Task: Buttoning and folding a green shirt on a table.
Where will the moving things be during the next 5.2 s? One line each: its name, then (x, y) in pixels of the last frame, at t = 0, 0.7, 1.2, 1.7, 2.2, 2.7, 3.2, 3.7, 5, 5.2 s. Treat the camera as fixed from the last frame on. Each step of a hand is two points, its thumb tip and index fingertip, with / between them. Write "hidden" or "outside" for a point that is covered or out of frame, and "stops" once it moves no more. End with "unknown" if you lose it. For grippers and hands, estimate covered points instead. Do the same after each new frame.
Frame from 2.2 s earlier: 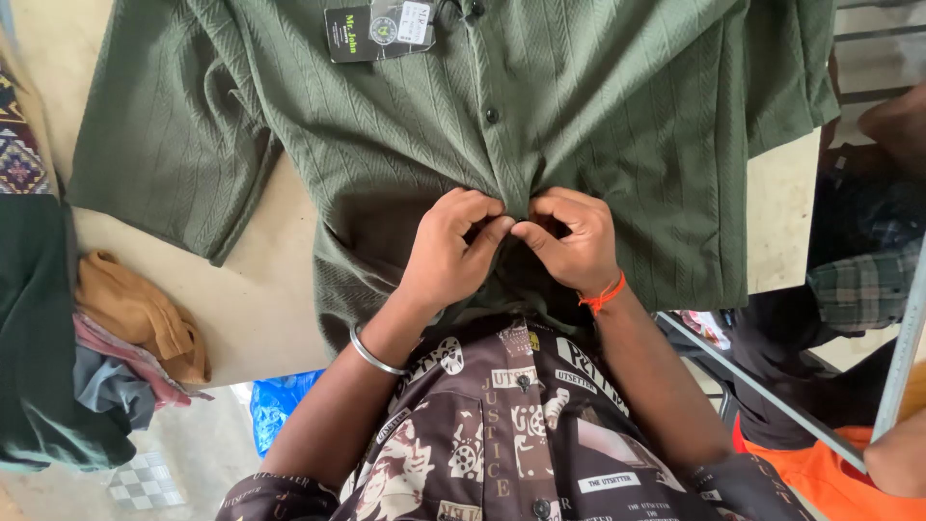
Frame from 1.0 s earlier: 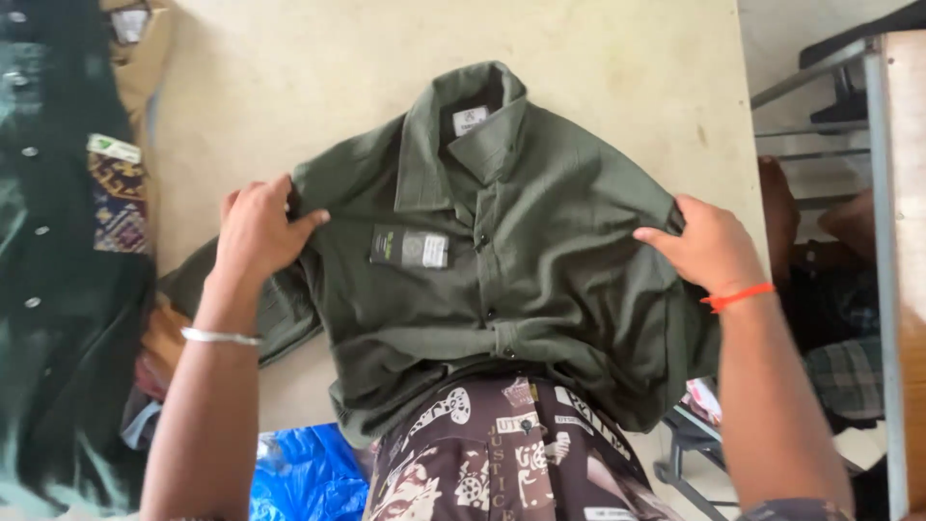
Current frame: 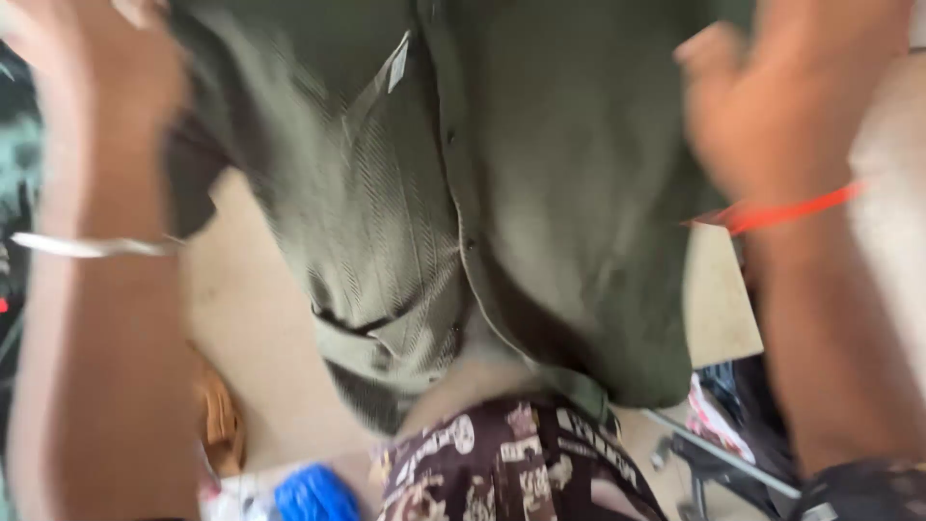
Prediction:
olive green button-up shirt: (460, 166) (464, 176) (457, 168) (460, 176) (453, 174) (460, 173) (458, 173) (456, 181) (465, 190) (462, 191)
left hand: (157, 15)/outside (448, 326)/(437, 305) (469, 329)/(463, 323) (453, 368)/(444, 340) (438, 390)/(437, 350) (453, 267)/(451, 222) (451, 266)/(452, 254) (450, 260)/(458, 258) (469, 247)/(467, 251) (470, 247)/(470, 251)
right hand: (704, 31)/outside (502, 341)/(500, 304) (529, 327)/(526, 300) (514, 384)/(505, 352) (512, 379)/(500, 351) (467, 253)/(477, 235) (488, 247)/(488, 239) (497, 242)/(495, 237) (496, 259)/(491, 242) (492, 255)/(486, 240)

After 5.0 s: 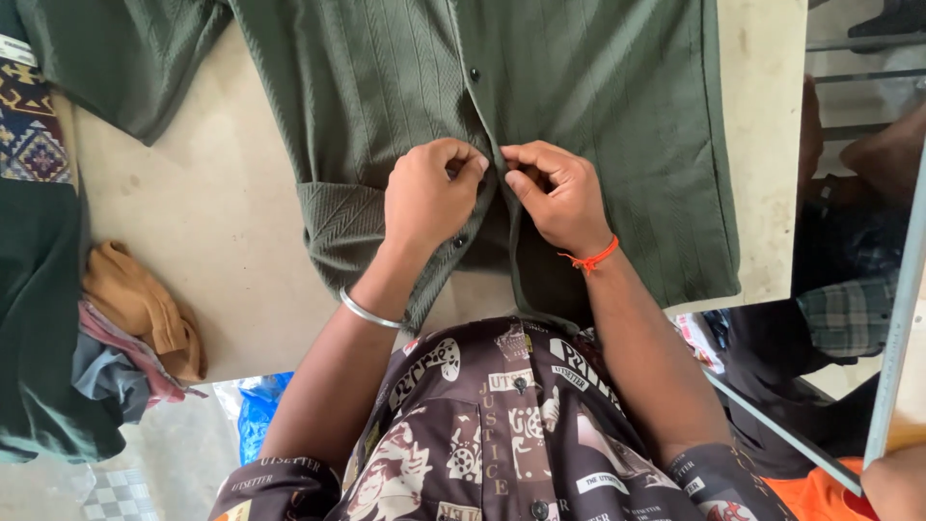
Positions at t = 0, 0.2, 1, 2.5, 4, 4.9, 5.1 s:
left hand: (479, 161)/(475, 165) (480, 161)/(479, 166) (480, 163)/(479, 163) (472, 165)/(472, 156) (482, 163)/(478, 171) (483, 171)/(479, 146) (484, 168)/(482, 143)
right hand: (511, 177)/(506, 155) (507, 173)/(501, 152) (504, 169)/(510, 168) (500, 178)/(491, 169) (498, 176)/(498, 160) (501, 167)/(503, 163) (509, 163)/(503, 167)

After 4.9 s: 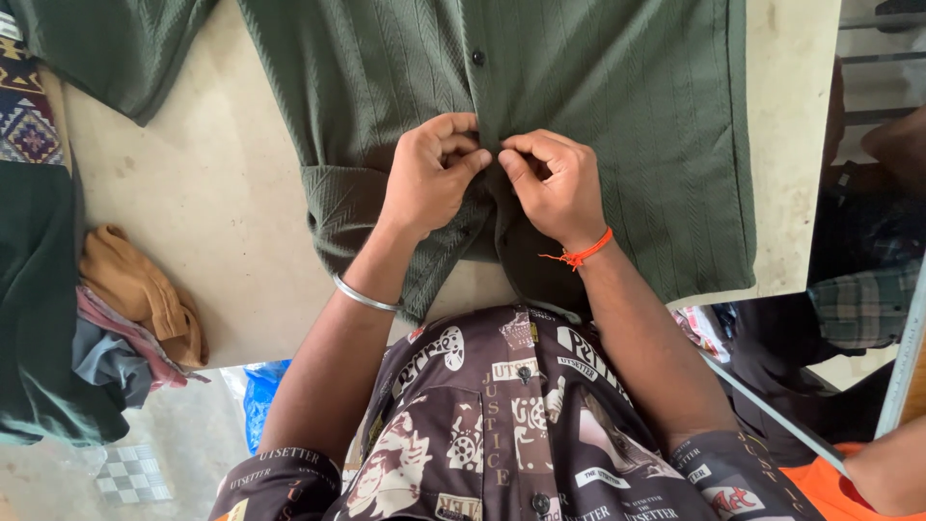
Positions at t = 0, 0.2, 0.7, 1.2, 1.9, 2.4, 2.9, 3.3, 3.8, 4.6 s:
olive green button-up shirt: (480, 65) (482, 66) (483, 67) (488, 63) (482, 71) (482, 66) (480, 64) (477, 66) (476, 51) (493, 22)
left hand: (485, 156)/(481, 129) (487, 153)/(485, 126) (486, 152)/(481, 128) (453, 201)/(459, 185) (465, 239)/(464, 227) (475, 243)/(470, 241) (489, 244)/(488, 240) (497, 246)/(491, 246) (495, 247)/(491, 248) (495, 256)/(491, 249)
right hand: (505, 152)/(507, 148) (513, 147)/(507, 151) (508, 150)/(510, 153) (506, 220)/(524, 216) (512, 253)/(519, 249) (505, 247)/(523, 250) (534, 254)/(542, 259) (517, 255)/(526, 250) (517, 258)/(526, 258) (525, 271)/(526, 258)

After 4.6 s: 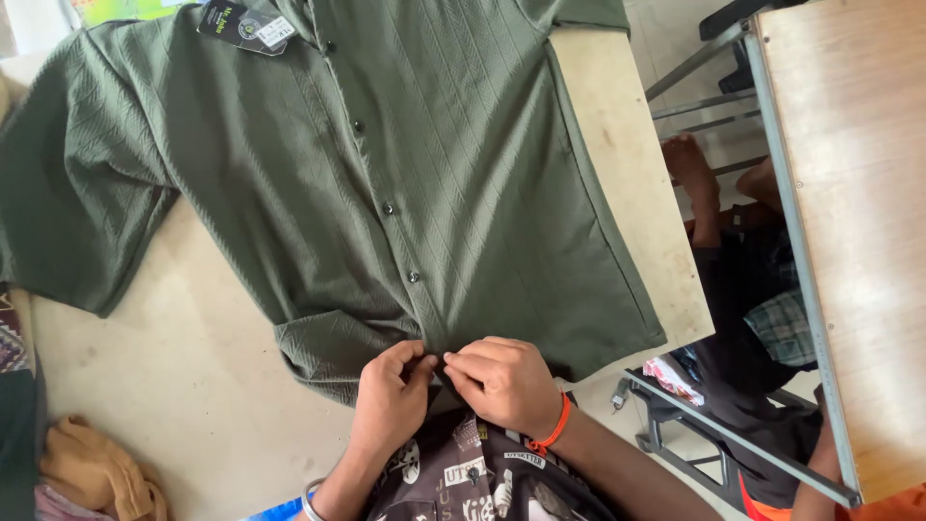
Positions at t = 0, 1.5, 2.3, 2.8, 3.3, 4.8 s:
olive green button-up shirt: (379, 181) (347, 202) (353, 179) (260, 239) (291, 377) hidden
left hand: (431, 360)/(427, 354) (177, 322)/(129, 290) outside unknown
right hand: (450, 371)/(448, 359) (471, 369)/(455, 346) (376, 378)/(367, 357) (570, 368)/(553, 335) (706, 208)/(694, 188) unknown

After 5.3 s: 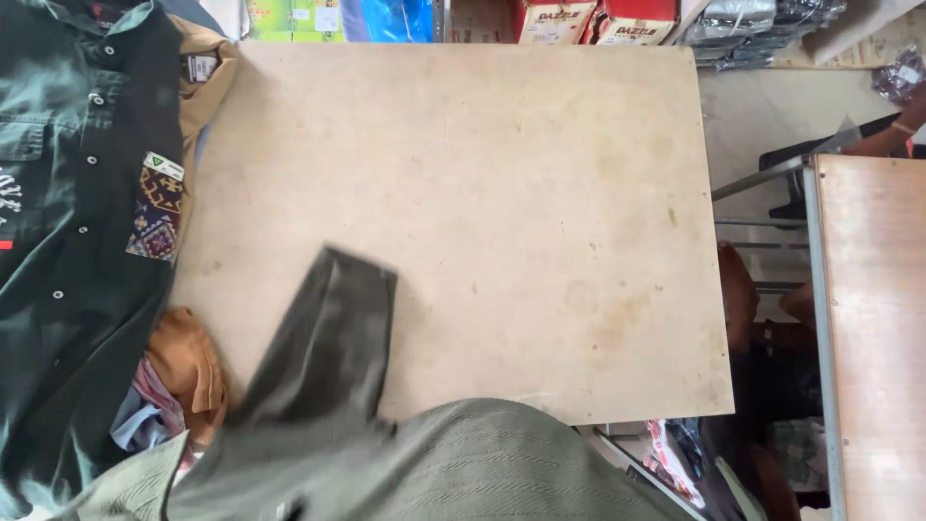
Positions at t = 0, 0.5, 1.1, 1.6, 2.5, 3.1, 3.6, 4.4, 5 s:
olive green button-up shirt: (405, 463) (454, 283) (455, 293) (462, 296) (467, 296) (463, 267) (485, 217) (523, 215) (511, 221)
left hand: (205, 343)/(204, 353) (256, 107)/(189, 66) (302, 283)/(254, 258) (349, 85)/(320, 42) unknown
right hand: (727, 345)/(722, 321) (693, 183)/(765, 138) (599, 284)/(626, 246) (595, 287)/(622, 251) (604, 288)/(631, 255) (600, 253)/(634, 210) (641, 177)/(642, 157) (633, 316)/(664, 285) (630, 311)/(661, 279)

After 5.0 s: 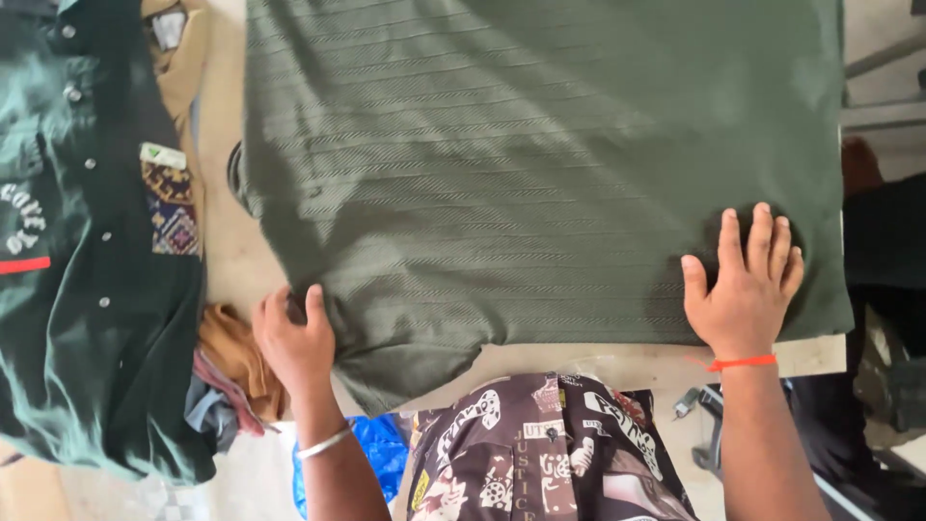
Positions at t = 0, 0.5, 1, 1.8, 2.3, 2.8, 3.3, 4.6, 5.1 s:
olive green button-up shirt: (528, 159) (516, 167) (497, 165) (498, 188) (492, 181) (499, 190) (510, 187) (496, 169) (494, 157)
left hand: (312, 292)/(284, 289) (278, 307)/(271, 308) (291, 339)/(299, 331) unknown
right hand: (686, 258)/(729, 215) (711, 280)/(802, 238) (758, 325)/(844, 306) (822, 389)/(831, 363) (804, 367)/(803, 342) (838, 376)/(835, 360) (838, 364)/(835, 362) (821, 259)/(826, 241) (810, 229)/(818, 211)

